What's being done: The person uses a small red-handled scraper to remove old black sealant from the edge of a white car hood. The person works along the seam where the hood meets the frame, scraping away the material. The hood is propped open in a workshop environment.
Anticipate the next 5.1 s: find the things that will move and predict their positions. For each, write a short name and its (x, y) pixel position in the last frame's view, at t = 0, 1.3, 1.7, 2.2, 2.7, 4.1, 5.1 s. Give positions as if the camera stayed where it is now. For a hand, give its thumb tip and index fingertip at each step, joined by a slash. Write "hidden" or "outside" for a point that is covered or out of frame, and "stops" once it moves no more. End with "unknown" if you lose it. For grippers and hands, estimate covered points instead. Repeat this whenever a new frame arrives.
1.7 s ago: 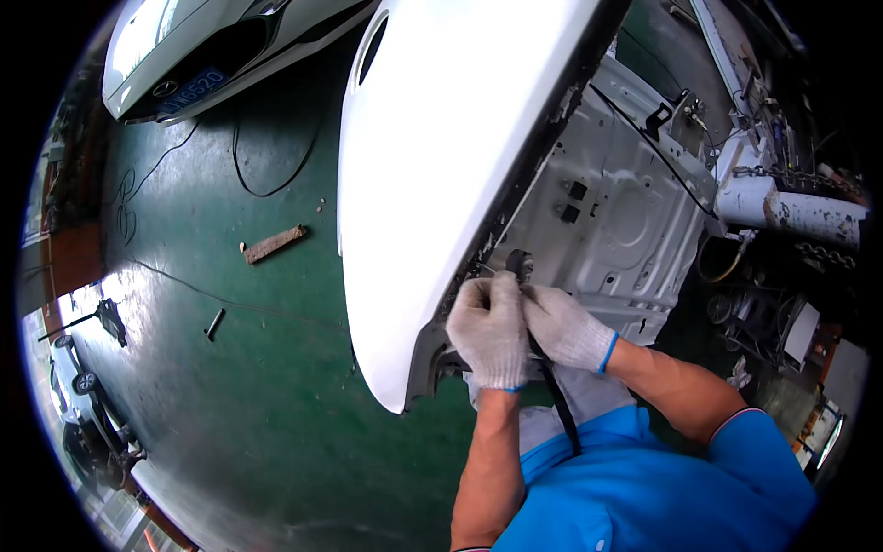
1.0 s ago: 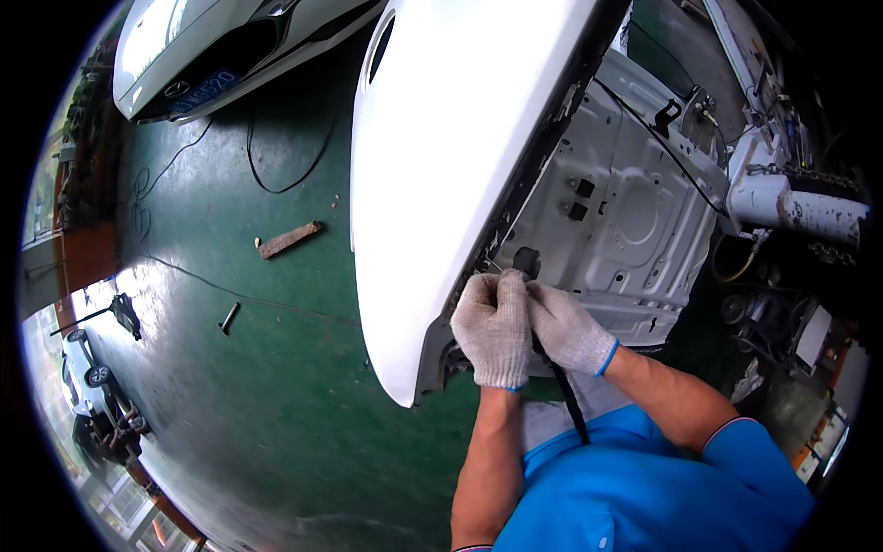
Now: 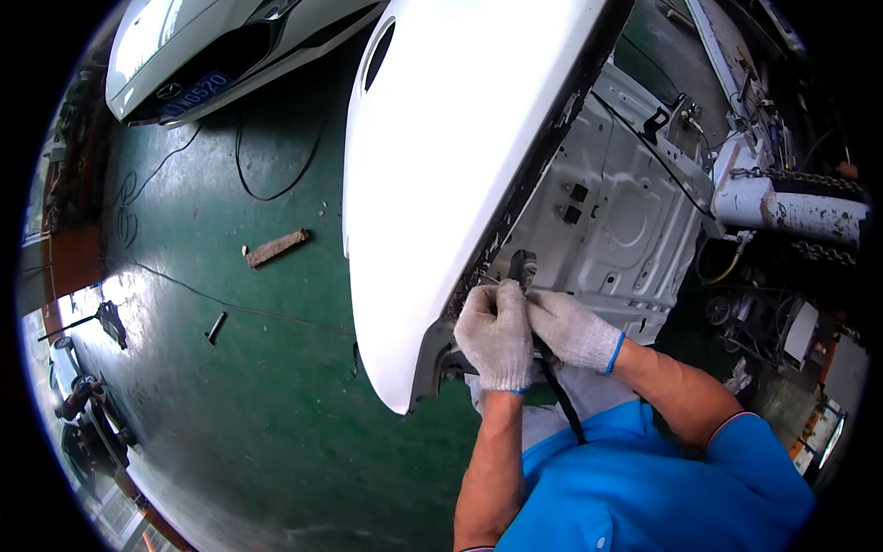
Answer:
red-handled scraper knife: (510, 287) hidden (503, 294) (506, 349) (588, 249) (541, 236) (534, 223)
left hand: (507, 281)/(510, 293) (489, 290)/(491, 304) (494, 286)/(494, 300) (492, 335)/(496, 348) (530, 271)/(526, 269) (548, 244)/(530, 225) (550, 225)/(528, 208)
right hand: (521, 301)/(515, 310) (499, 318)/(494, 318) (507, 312)/(499, 313) (508, 357)/(515, 373) (594, 269)/(568, 254) (533, 248)/(515, 235) (516, 249)/(506, 242)

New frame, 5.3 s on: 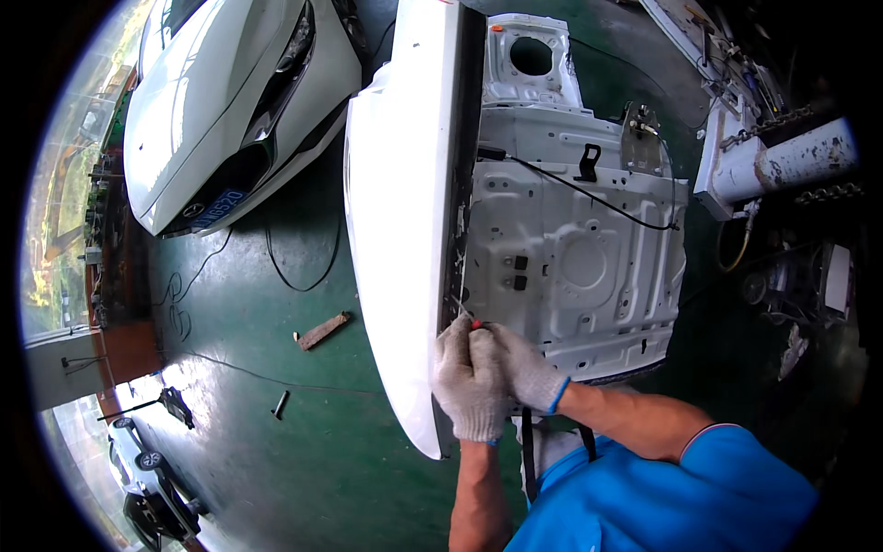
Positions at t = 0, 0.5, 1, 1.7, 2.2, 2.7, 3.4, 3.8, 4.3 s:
red-handled scraper knife: (477, 326) (490, 284) (482, 338) (494, 309) (494, 298) (482, 331) (487, 319) (492, 342) hidden
left hand: (481, 330)/(468, 312) (484, 291)/(473, 277) (479, 345)/(468, 330) (487, 318)/(481, 304) (496, 305)/(479, 289) (476, 338)/(471, 325) (481, 323)/(473, 312) (492, 350)/(478, 337) (481, 356)/(474, 348)
right hand: (480, 338)/(475, 329) (484, 296)/(473, 297) (487, 347)/(484, 347) (491, 321)/(482, 319) (496, 305)/(482, 304) (481, 342)/(478, 346) (480, 325)/(474, 323) (498, 348)/(492, 354) (487, 359)/(486, 365)

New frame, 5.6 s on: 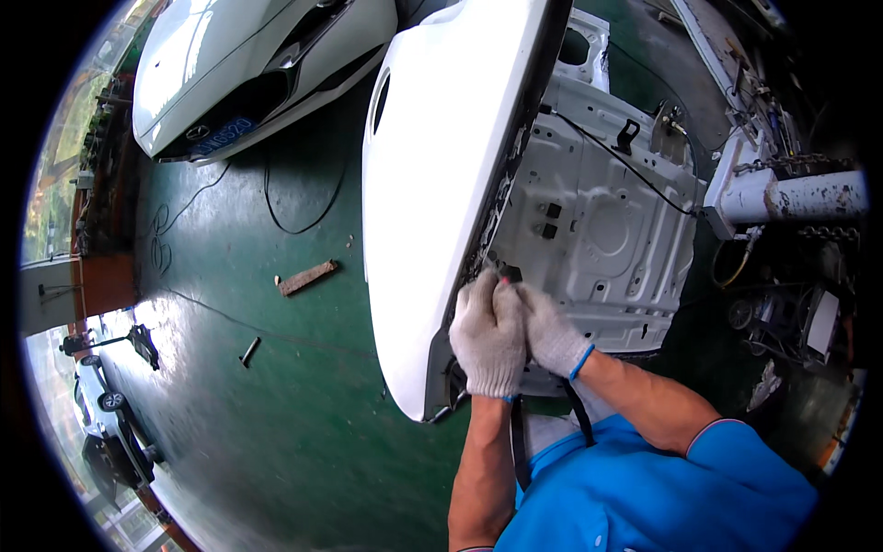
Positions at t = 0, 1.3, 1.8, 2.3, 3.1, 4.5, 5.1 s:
red-handled scraper knife: (504, 280) hidden (508, 343) (530, 380) (591, 164) hidden hidden
left hand: (502, 285)/(491, 269) (481, 321)/(475, 317) (493, 339)/(483, 341) (470, 401)/(468, 385) (588, 221)/(581, 193) (687, 35)/(665, 30) (662, 40)/(651, 46)
right hand: (503, 296)/(499, 297) (487, 332)/(484, 342) (497, 347)/(496, 369) (532, 398)/(540, 381) (601, 149)/(566, 167) (592, 61)/(577, 40) (584, 116)/(570, 88)

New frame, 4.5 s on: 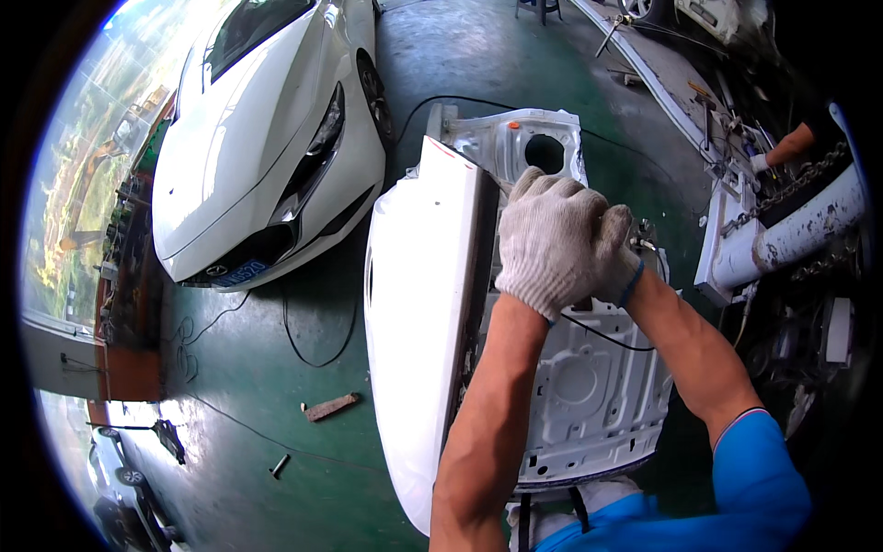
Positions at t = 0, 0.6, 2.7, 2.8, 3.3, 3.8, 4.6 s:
left hand: (616, 213)/(596, 208) (584, 244)/(578, 243) (581, 236)/(581, 239) (561, 261)/(567, 262) (578, 330)/(577, 317) (587, 227)/(579, 221) (554, 250)/(561, 245)
right hand: (535, 250)/(520, 227) (532, 307)/(519, 279) (554, 318)/(541, 305) (544, 332)/(532, 321) (517, 369)/(497, 348) (532, 301)/(508, 262) (546, 314)/(534, 303)

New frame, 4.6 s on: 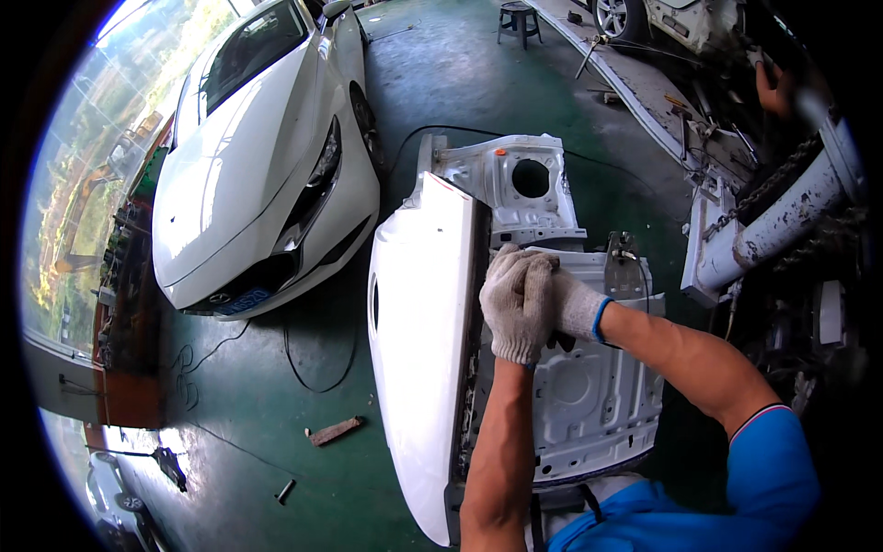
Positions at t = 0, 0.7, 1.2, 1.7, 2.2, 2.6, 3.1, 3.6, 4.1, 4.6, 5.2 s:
red-handled scraper knife: hidden (490, 319) (491, 322) (518, 241) (501, 266) (517, 250) (505, 266) (492, 268) (496, 285) (504, 264) (494, 280)
left hand: (534, 266)/(541, 261) (487, 272)/(458, 262) (466, 256)/(453, 247) (464, 249)/(459, 244) (464, 254)/(460, 247) (460, 251)/(458, 235) (457, 250)/(458, 238) (451, 251)/(451, 238) (446, 250)/(445, 238) (439, 256)/(435, 246) (437, 260)/(435, 247)
right hand: (534, 324)/(523, 315) (491, 334)/(504, 338) (492, 332)/(507, 331) (517, 250)/(521, 267) (494, 272)/(499, 296) (511, 253)/(510, 275) (503, 273)/(502, 272) (498, 294)/(506, 296) (498, 316)/(506, 314) (501, 277)/(513, 270) (501, 310)/(511, 305)

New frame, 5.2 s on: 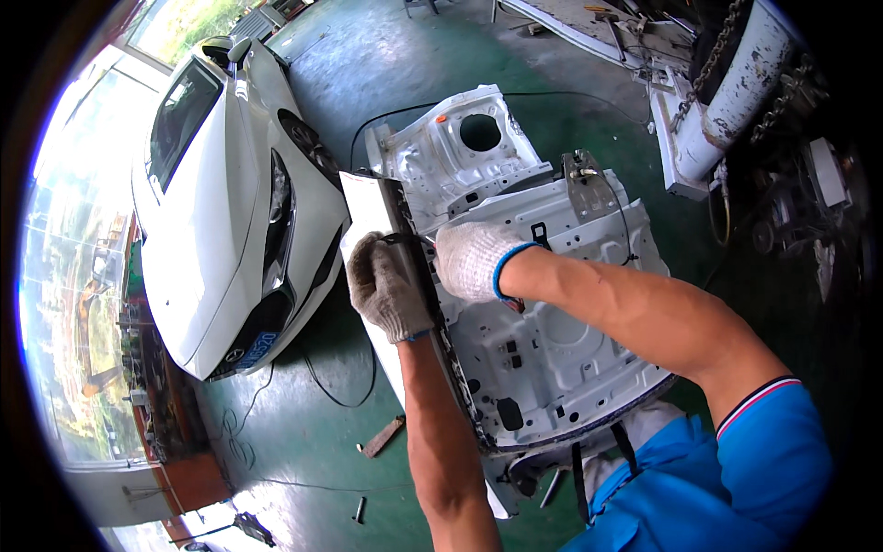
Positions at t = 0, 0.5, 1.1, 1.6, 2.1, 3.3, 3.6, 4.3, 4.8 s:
red-handled scraper knife: (437, 247) (445, 257) (451, 267) (454, 280) (454, 264) (455, 304) (451, 282) (446, 303) (499, 276)
strip of black sealant: (396, 239) (395, 266) (399, 267) (398, 269) (396, 269) (416, 279) (409, 282) (410, 283) (426, 356)
left hand: (375, 248)/(370, 237) (361, 270)/(350, 263) (359, 269)/(352, 262) (361, 273)/(354, 263) (355, 276)/(350, 270) (416, 281)/(408, 265) (407, 290)/(396, 284) (399, 286)/(397, 284) (426, 375)/(425, 366)
right hand: (453, 274)/(465, 265) (449, 272)/(463, 274) (462, 284)/(473, 278) (470, 311)/(476, 307) (454, 278)/(471, 272) (476, 316)/(477, 307) (458, 292)/(471, 282) (463, 323)/(471, 319) (490, 291)/(509, 286)

